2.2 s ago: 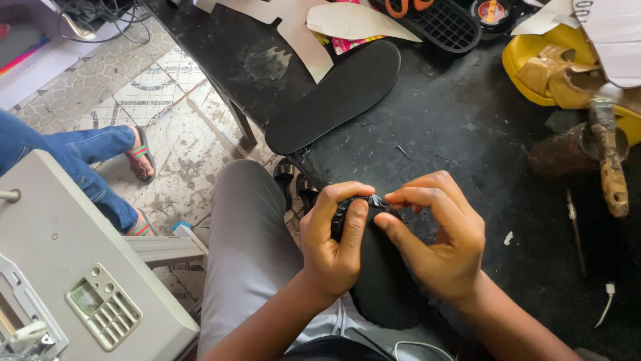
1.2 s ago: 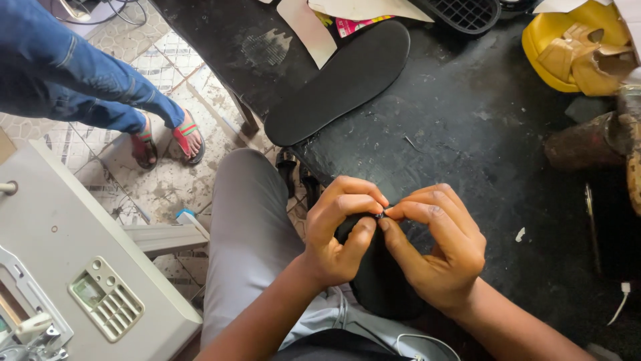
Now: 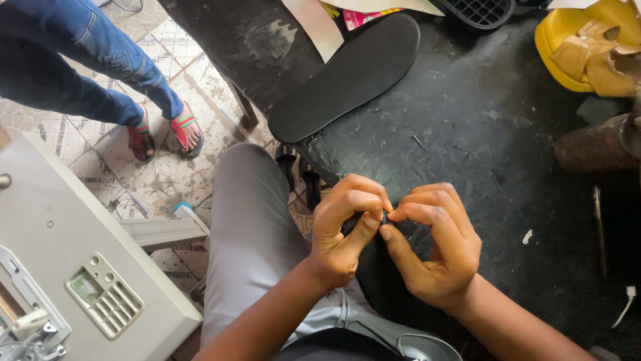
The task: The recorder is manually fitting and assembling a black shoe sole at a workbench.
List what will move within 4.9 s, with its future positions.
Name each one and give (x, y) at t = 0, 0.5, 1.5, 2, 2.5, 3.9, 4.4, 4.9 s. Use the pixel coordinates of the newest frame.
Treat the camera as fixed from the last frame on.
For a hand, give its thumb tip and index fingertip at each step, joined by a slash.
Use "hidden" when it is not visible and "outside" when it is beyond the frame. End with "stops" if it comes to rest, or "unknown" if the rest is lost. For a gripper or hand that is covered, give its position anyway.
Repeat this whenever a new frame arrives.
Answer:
black insole with folded leather edge: (382, 271) (389, 275) (390, 272) (393, 255) (370, 252) (344, 262) (331, 262) (342, 261)
left hand: (381, 210)/(379, 212) (382, 207)/(381, 210) (380, 200)/(381, 202) (363, 205)/(376, 199) (385, 202)/(378, 196) (386, 217)/(371, 209) (387, 216)/(376, 208) (389, 200)/(380, 206)
right hand: (383, 224)/(400, 214) (390, 218)/(398, 215) (385, 220)/(395, 206) (392, 210)/(402, 196) (433, 192)/(397, 195) (387, 214)/(396, 207) (394, 209)/(390, 217) (383, 208)/(391, 207)

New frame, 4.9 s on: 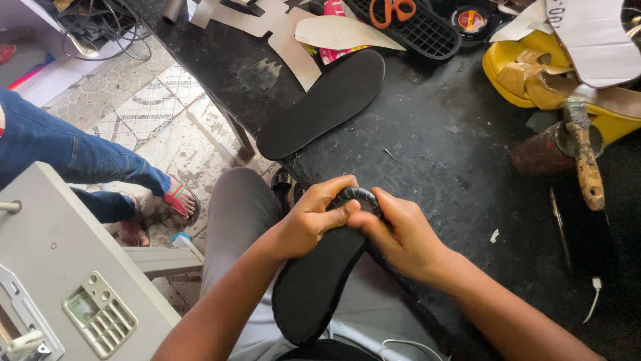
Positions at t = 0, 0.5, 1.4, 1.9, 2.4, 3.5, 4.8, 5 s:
black insole with folded leather edge: (324, 265) (327, 255) (369, 189) (414, 150) (374, 113) (349, 133) (324, 124) (308, 127)
left hand: (361, 205)/(355, 212) (361, 190)/(355, 198) (370, 188)/(358, 123) (330, 183)/(357, 210) (348, 182)/(355, 178) (344, 178)/(339, 148) (279, 122)/(359, 104) (264, 136)/(330, 102)
right hand: (360, 215)/(369, 215) (373, 203)/(361, 218) (403, 199)/(407, 176) (443, 155)/(442, 134) (426, 161)/(416, 155) (363, 216)/(377, 218) (405, 170)/(376, 173) (372, 194)/(365, 194)

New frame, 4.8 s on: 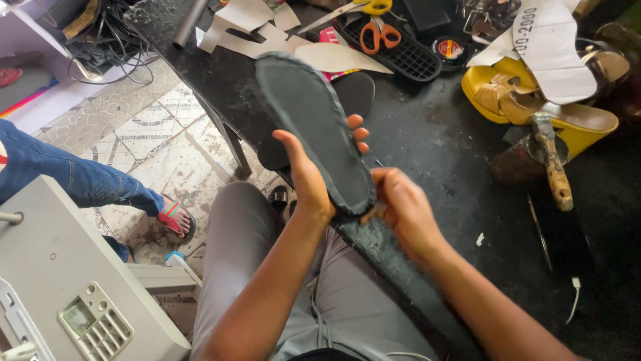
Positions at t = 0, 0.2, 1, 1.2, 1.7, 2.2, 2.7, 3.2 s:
black insole with folded leather edge: (319, 132) (304, 135) (291, 162) (297, 166) (335, 179) (368, 220) (369, 227) (409, 167)
left hand: (278, 130)/(350, 116) (264, 143)/(324, 113) (263, 182)/(314, 144) (268, 188)/(317, 144) (310, 143)/(303, 134) (375, 184)/(372, 170) (379, 192)/(365, 174) (316, 160)/(373, 183)
right hand: (392, 174)/(366, 178) (362, 196)/(356, 198) (365, 196)/(359, 198) (374, 185)/(363, 200) (385, 189)/(366, 203) (409, 164)/(392, 177) (419, 158)/(398, 168) (477, 136)/(461, 137)

